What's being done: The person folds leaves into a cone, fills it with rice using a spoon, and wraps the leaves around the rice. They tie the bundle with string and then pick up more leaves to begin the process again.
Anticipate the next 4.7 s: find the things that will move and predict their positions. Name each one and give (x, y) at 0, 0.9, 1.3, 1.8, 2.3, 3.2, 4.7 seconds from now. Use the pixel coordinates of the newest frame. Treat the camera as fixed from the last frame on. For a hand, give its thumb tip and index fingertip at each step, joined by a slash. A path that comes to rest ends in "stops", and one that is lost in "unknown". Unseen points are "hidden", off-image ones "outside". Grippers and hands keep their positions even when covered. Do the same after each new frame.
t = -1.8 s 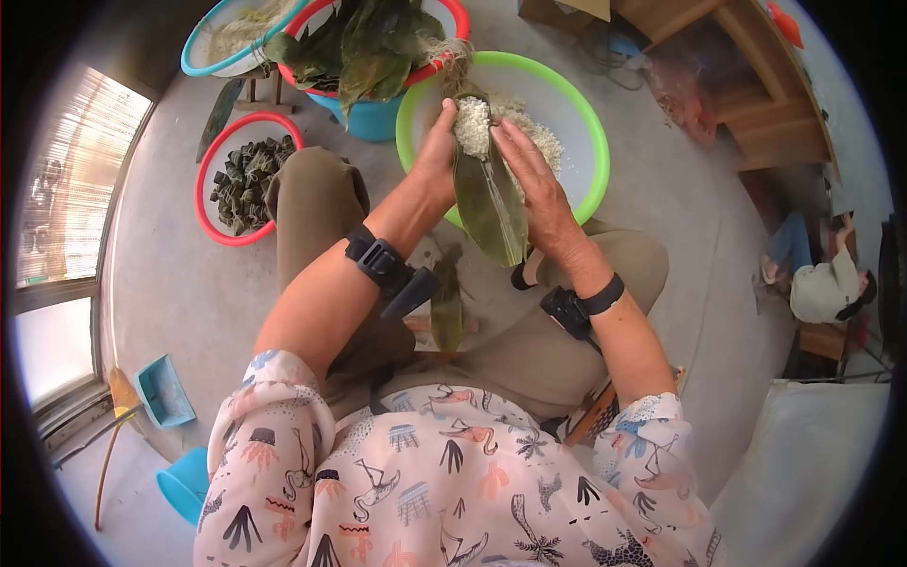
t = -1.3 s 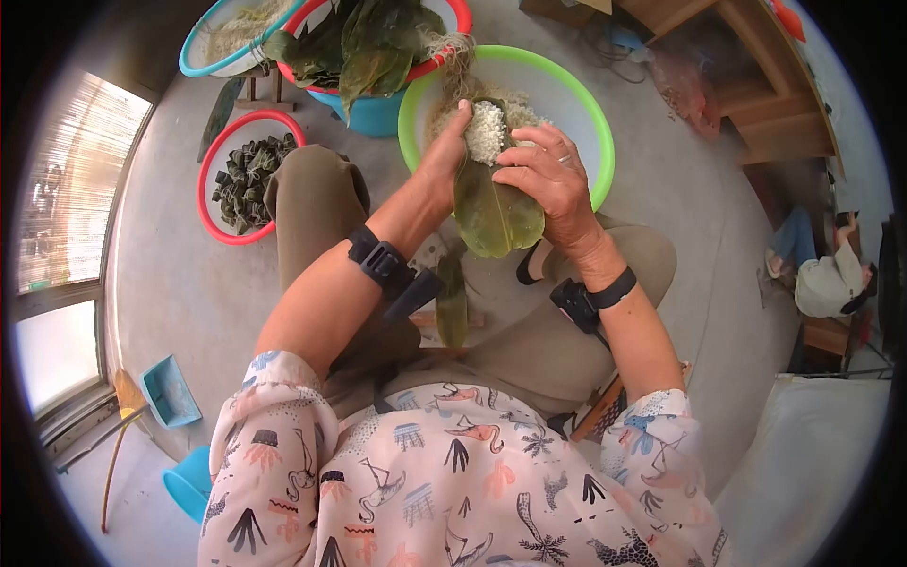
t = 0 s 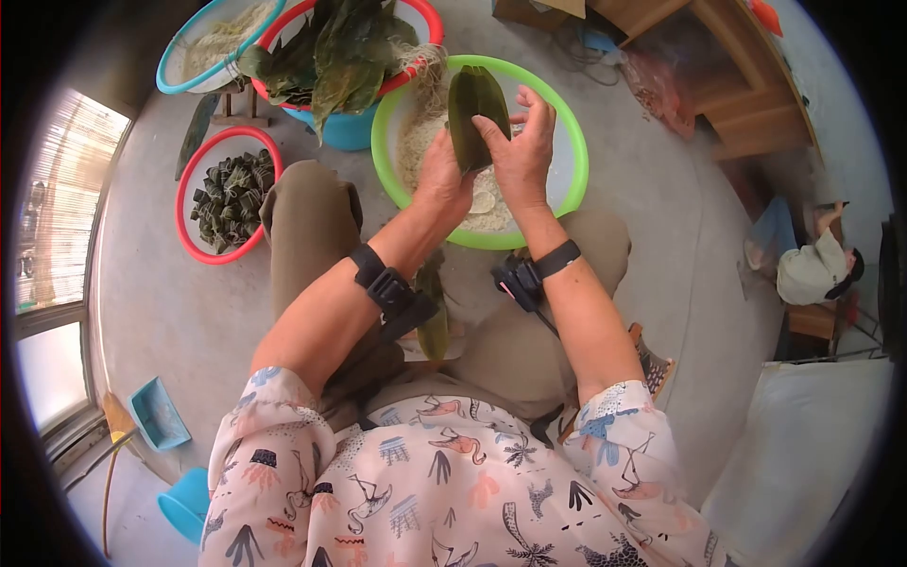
green leaf wrap with rice: (476, 118) (469, 117) (466, 114) (466, 109) (465, 115) (462, 130) (487, 122)
right hand: (479, 119)/(515, 100) (473, 130)/(481, 112) (475, 133)/(487, 113) (481, 127)/(488, 105) (479, 133)/(484, 109) (459, 167)/(477, 123) (487, 124)/(479, 122)

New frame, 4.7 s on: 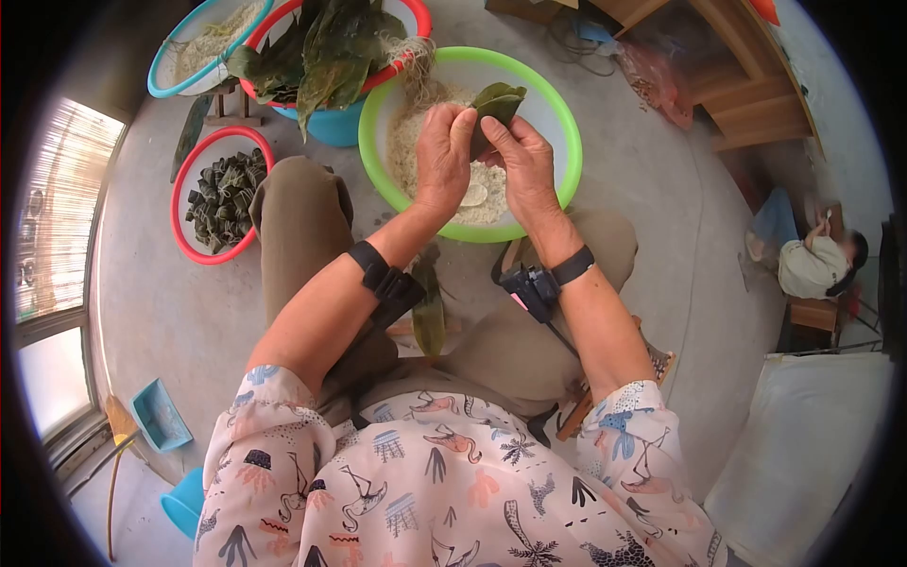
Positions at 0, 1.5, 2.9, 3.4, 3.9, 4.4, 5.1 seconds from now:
green leaf wrap with rice: (489, 118) (498, 129) (479, 144) (477, 148) (473, 151) (478, 145) (469, 141)
left hand: (471, 115)/(469, 123) (484, 121)/(476, 123) (466, 123)/(466, 139) (465, 127)/(466, 141) (463, 125)/(476, 132) (475, 127)/(470, 140) (461, 123)/(470, 139)
right hand: (489, 120)/(480, 118) (501, 120)/(495, 125) (510, 121)/(483, 123) (494, 129)/(483, 129) (484, 137)/(486, 127) stops

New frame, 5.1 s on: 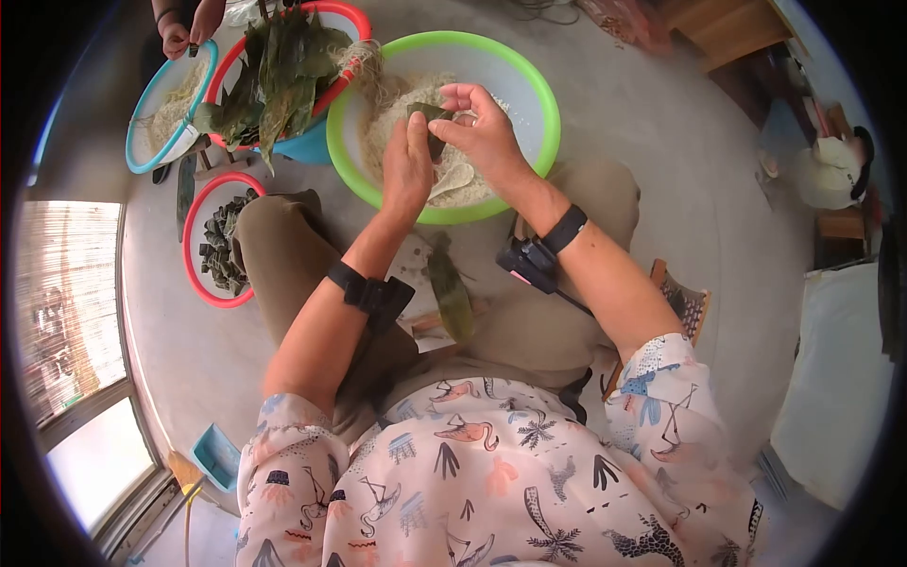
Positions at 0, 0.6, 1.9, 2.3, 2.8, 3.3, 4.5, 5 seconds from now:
green leaf wrap with rice: (429, 129) (410, 125) (344, 136) (362, 144) (441, 101) (333, 90) (347, 85) (380, 119)
length of pale string: hidden hidden (385, 46) (406, 37) (458, 101) (501, 48) (381, 75) (425, 109)
left hand: (416, 114)/(433, 126) (382, 105)/(416, 116) (317, 116)/(358, 128) (332, 123)/(371, 130) (419, 71)/(454, 92) (311, 57)/(353, 78) (331, 44)/(368, 72) (384, 100)/(371, 127)
right hand: (438, 123)/(446, 94) (454, 109)/(464, 80) (405, 56)/(408, 62) (447, 44)/(439, 56) (493, 116)/(488, 127) (594, 61)/(583, 64) (393, 99)/(385, 91) (460, 112)/(464, 102)

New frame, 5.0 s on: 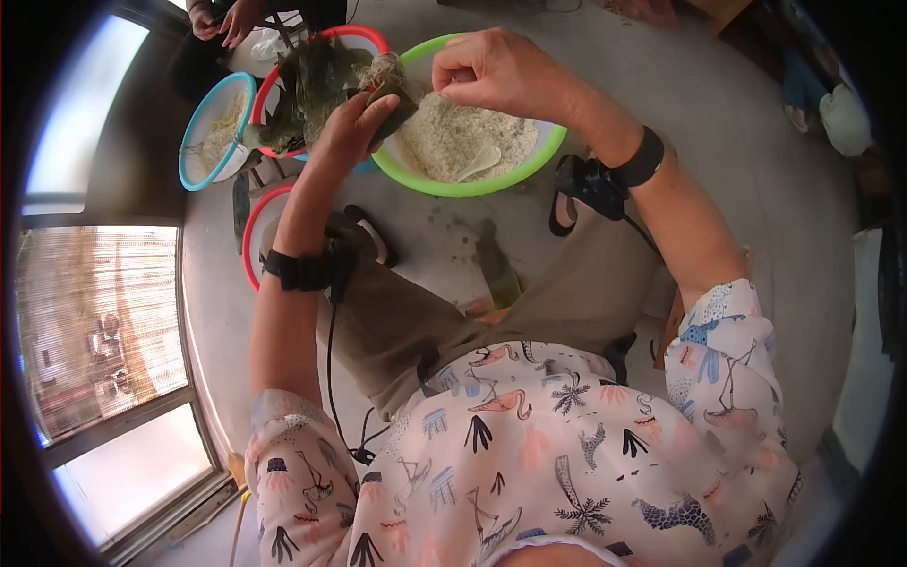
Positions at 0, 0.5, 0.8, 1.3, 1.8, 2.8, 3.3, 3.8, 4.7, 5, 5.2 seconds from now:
green leaf wrap with rice: (393, 111) (451, 137) (419, 112) (402, 115) (395, 119) (415, 114) (422, 110) (453, 147) (408, 126) (437, 154) (462, 166)
length of pale string: (422, 94) (441, 120) (422, 101) (397, 106) (396, 108) (416, 109) (424, 107) (455, 143) (406, 126) (431, 157) (455, 167)
left hand: (392, 94)/(387, 120) (463, 145)/(450, 126) (416, 105)/(429, 105) (407, 116)/(412, 112) (389, 125)/(397, 119) (409, 124)/(409, 116) (405, 130)/(406, 112) (438, 165)/(438, 134) (399, 146)/(387, 133) (424, 169)/(414, 143) (441, 185)/(436, 157)
right hand: (451, 91)/(455, 83) (434, 98)/(438, 96) (432, 95)/(425, 102) (417, 111)/(421, 117) (427, 134)/(431, 136) (437, 126)/(432, 131) (442, 129)/(438, 135) (451, 112)/(454, 108) (452, 170)/(458, 170) (444, 135)/(453, 130) (436, 112)/(442, 106)

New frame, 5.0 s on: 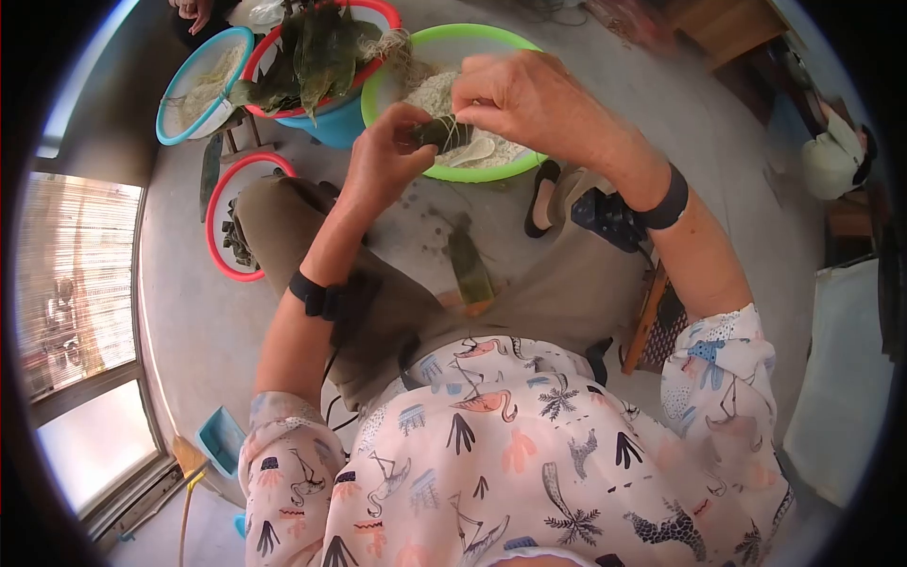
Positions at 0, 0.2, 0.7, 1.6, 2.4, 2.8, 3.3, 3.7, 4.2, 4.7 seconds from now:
green leaf wrap with rice: (444, 135) (468, 150) (421, 106) (454, 166) (435, 140) (405, 143) (406, 138) (405, 139) (422, 146) (438, 153)
length of pale string: (452, 132) (469, 148) (423, 103) (461, 162) (436, 140) (409, 138) (410, 134) (409, 135) (427, 142) (438, 147)
left hand: (427, 147)/(421, 119) (444, 166)/(443, 137) (401, 122)/(404, 110) (455, 175)/(446, 156) (411, 142)/(434, 148) (390, 145)/(400, 149) (387, 140)/(405, 146) (386, 140)/(411, 147) (404, 148)/(418, 154) (421, 155)/(442, 161)
right hand: (472, 112)/(479, 109) (462, 89)/(467, 85) (453, 142)/(453, 150) (458, 133)/(457, 144) (452, 155)/(440, 151) (462, 155)/(465, 155) (454, 135)/(437, 117) (432, 154)/(424, 153) (447, 147)/(448, 157) (458, 134)/(455, 144)

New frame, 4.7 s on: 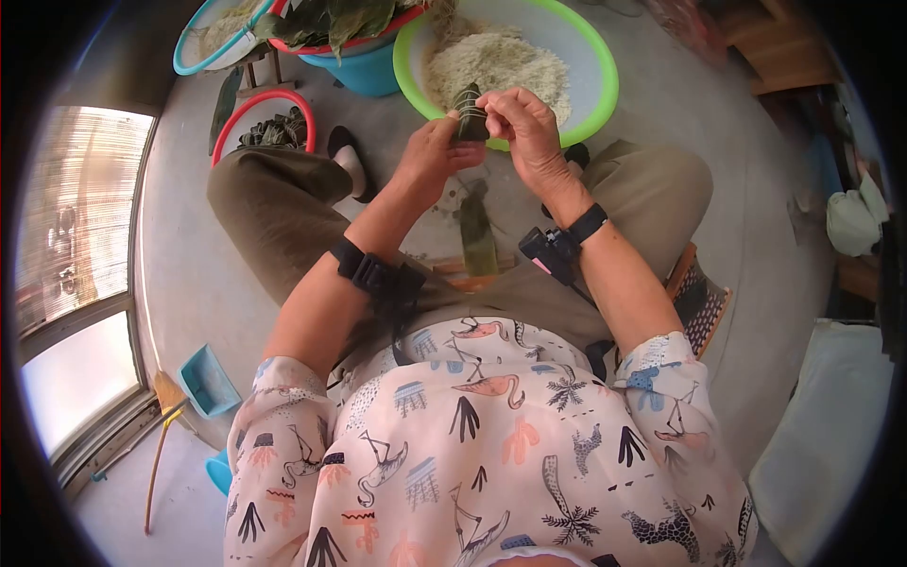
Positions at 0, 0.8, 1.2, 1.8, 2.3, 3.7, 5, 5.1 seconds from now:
green leaf wrap with rice: (469, 113) (471, 136) (469, 137) (468, 136) (471, 134) (470, 121) (474, 130) (472, 130)
length of pale string: (472, 108) (463, 120) (456, 122) (461, 120) (467, 116) stops
left hand: (451, 113)/(472, 123) (456, 118)/(449, 125) (436, 119)/(435, 117) (455, 103)/(463, 96) (462, 114)/(460, 117) (458, 115)/(453, 118) stops
right hand: (496, 98)/(490, 107) (469, 113)/(480, 123) (464, 118)/(471, 121) (469, 121)/(467, 118) (471, 116)/(471, 114) (481, 119)/(482, 117) (476, 115)/(481, 111) (474, 117)/(477, 114)

